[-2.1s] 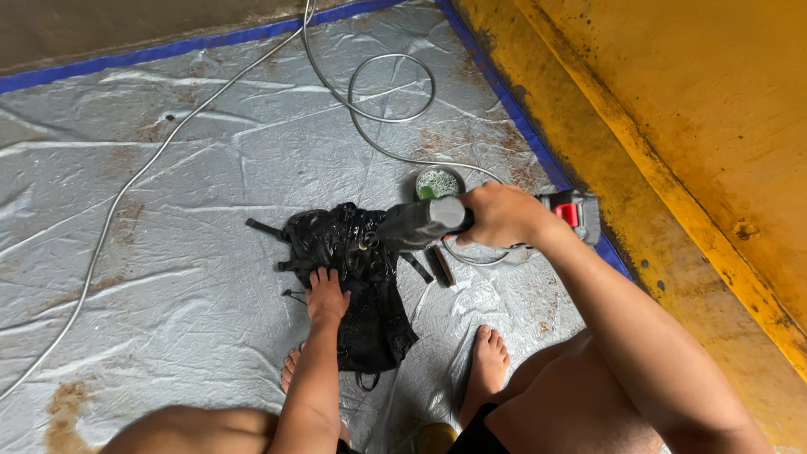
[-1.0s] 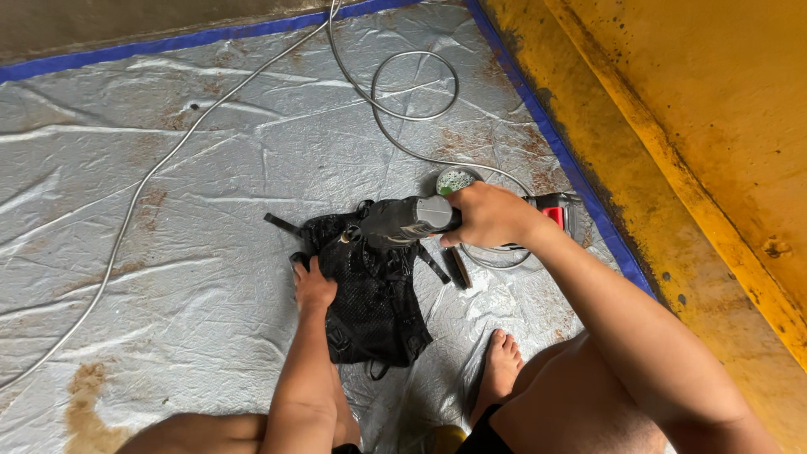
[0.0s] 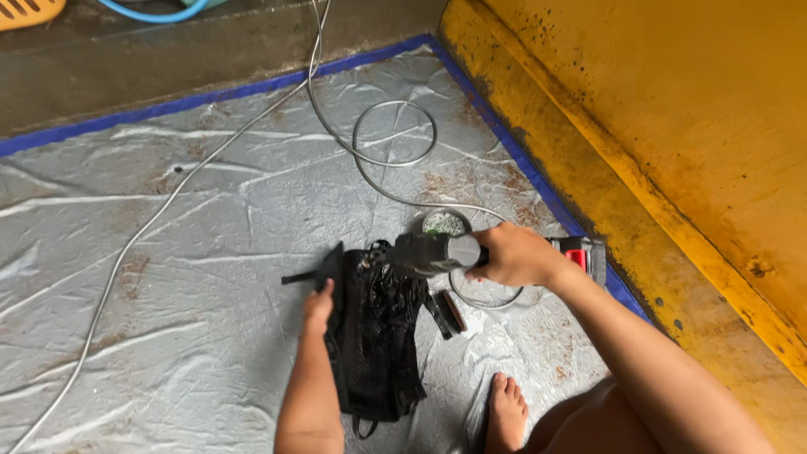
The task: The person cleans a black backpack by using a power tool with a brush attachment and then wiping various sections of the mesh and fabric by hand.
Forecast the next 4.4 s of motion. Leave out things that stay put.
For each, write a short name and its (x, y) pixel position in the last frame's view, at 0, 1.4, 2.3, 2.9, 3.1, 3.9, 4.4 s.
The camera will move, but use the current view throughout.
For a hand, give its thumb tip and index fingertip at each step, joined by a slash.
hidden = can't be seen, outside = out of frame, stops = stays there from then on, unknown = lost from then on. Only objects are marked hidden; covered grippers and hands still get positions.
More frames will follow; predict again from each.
black mesh backpack: (373, 330) (358, 328) (355, 321) (353, 318) (350, 305) (337, 310) (352, 308)
cordless pressure washer gun: (473, 255) (438, 278) (465, 265) (469, 268) (490, 254) (509, 256) (528, 273)
left hand: (330, 277)/(320, 295) (282, 327)/(282, 322) (295, 348)/(253, 358) (379, 387)/(357, 328) (353, 369)/(345, 311) (391, 289)/(385, 285) (437, 328)/(436, 326)
right hand: (461, 278)/(473, 262) (423, 312)/(434, 290) (457, 291)/(468, 271) (466, 295)/(477, 273) (479, 279)/(493, 261) (496, 279)/(512, 264) (516, 294)/(532, 279)

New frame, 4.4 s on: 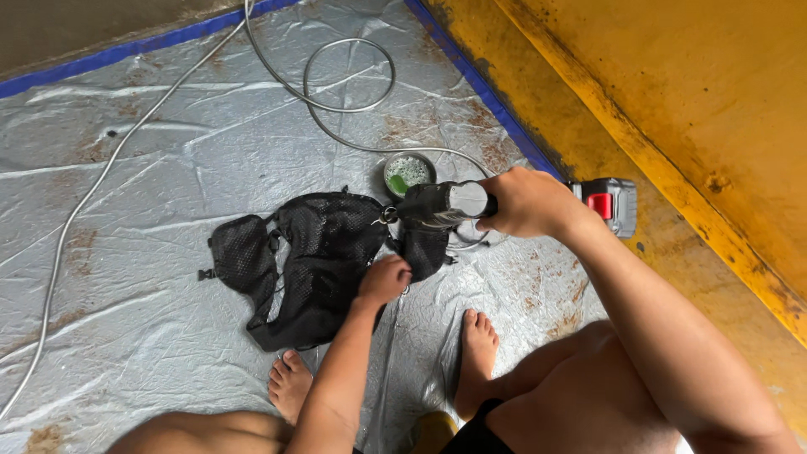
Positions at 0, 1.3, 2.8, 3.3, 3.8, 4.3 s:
cordless pressure washer gun: (484, 204) (510, 231) (458, 202) (470, 203) (472, 208) (502, 249)
left hand: (410, 273)/(409, 272) (371, 301)/(365, 290) (349, 341)/(340, 310) (367, 313)/(349, 284) (376, 305)/(359, 275) (376, 310)/(352, 275)
right hand: (473, 228)/(489, 211) (516, 258)/(522, 231) (446, 237)/(469, 210) (458, 231)/(475, 209) (458, 217)/(469, 222) (500, 241)/(499, 251)

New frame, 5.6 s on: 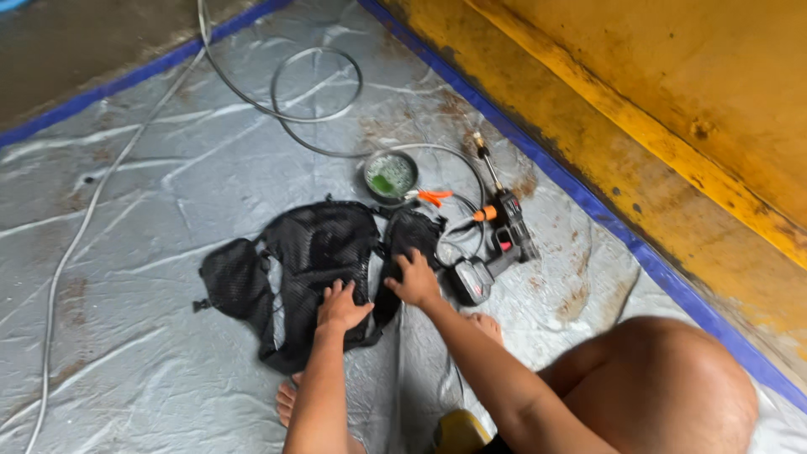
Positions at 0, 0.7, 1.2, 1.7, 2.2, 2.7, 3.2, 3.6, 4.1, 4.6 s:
black mesh backpack: (322, 275) (313, 264) (288, 266) (283, 271) (285, 266) (285, 266) (285, 266) (285, 266) (283, 271) (279, 272)
wooden scrub brush: hidden hidden (405, 259) (394, 252) (401, 214) (397, 180) (393, 189) (358, 195) (369, 213) (351, 207)
left hand: (372, 305)/(351, 283) (350, 261)/(332, 233) (324, 261)/(296, 242) (351, 290)/(328, 264) (372, 296)/(362, 260) (376, 248)/(343, 230) (364, 271)/(357, 248) (361, 282)/(365, 260) stops
right hand: (385, 281)/(393, 257) (393, 242)/(395, 238) (349, 250)/(348, 233) (388, 260)/(401, 237) (395, 228)/(410, 207) (395, 194)/(393, 179) (392, 201)/(388, 193) (368, 218)/(359, 196) (376, 226)/(363, 212) (357, 224)/(349, 206)

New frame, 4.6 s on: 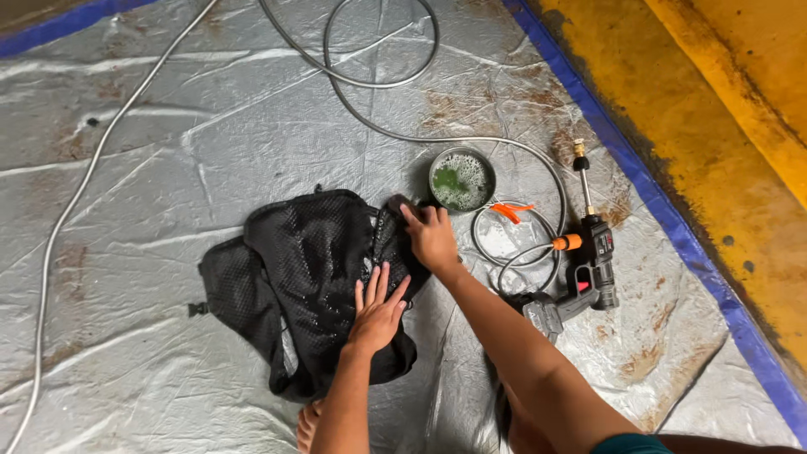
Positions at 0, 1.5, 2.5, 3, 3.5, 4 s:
wooden scrub brush: (406, 212) (389, 239) (396, 254) (411, 217) (412, 216) (391, 242)
left hand: (403, 303)/(410, 278) (404, 303)/(410, 278) (405, 303)/(411, 277) (371, 248)/(359, 223) (397, 286)/(385, 255) (399, 298)/(386, 264)
right hand: (407, 227)/(401, 206) (394, 256)/(382, 232) (404, 267)/(389, 256) (414, 237)/(404, 216) (409, 240)/(404, 214) (398, 261)/(382, 245)

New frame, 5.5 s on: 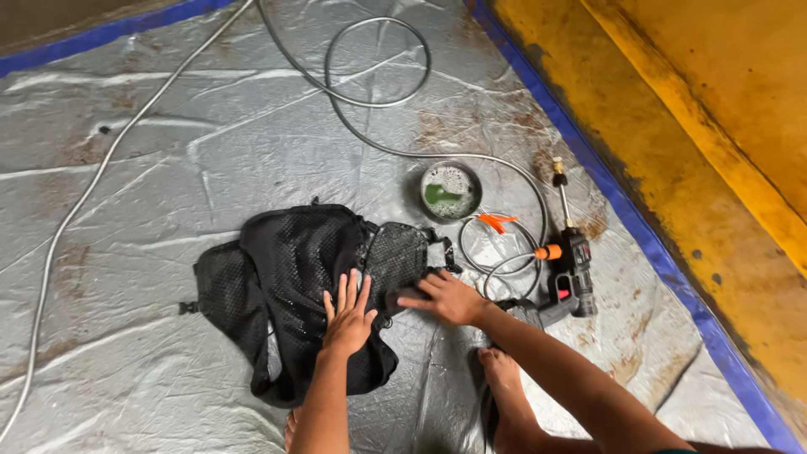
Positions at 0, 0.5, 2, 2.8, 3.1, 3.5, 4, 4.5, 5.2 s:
wooden scrub brush: (416, 298) (431, 238) (404, 227) (402, 296) (413, 283) (408, 288) (429, 236) (379, 278) (429, 236)
right hand: (422, 305)/(398, 299) (426, 255)/(421, 230) (402, 247)/(398, 222) (410, 310)/(392, 301) (419, 290)/(404, 278) (419, 295)/(397, 284) (421, 255)/(421, 229) (387, 289)/(371, 280) (422, 249)/(417, 224)

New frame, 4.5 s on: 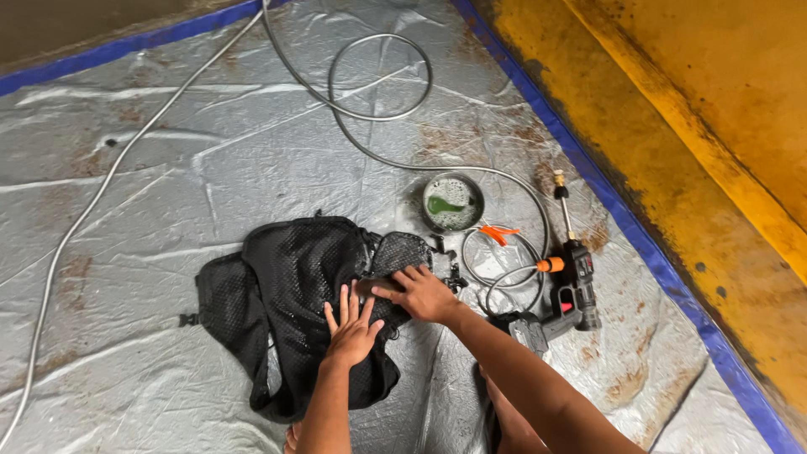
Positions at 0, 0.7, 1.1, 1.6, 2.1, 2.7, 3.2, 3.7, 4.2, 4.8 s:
wooden scrub brush: (382, 289) (432, 247) (425, 252) (397, 245) (401, 299) (394, 319) (431, 264) (438, 283) stops
left hand: (383, 322)/(373, 294) (382, 320)/(374, 287) (381, 320)/(373, 287) (385, 296)/(374, 263) (395, 334)/(365, 300) (396, 338)/(366, 302) (394, 333)/(363, 300) (376, 333)/(372, 307) (391, 352)/(390, 343) (368, 342)/(354, 342)
right hand: (390, 300)/(374, 291) (425, 260)/(419, 235) (420, 272)/(415, 247) (404, 262)/(393, 244) (402, 311)/(383, 298) (408, 335)/(390, 325) (424, 276)/(420, 251) (386, 341)/(404, 335) (389, 320)/(392, 316) (388, 332)/(412, 280)

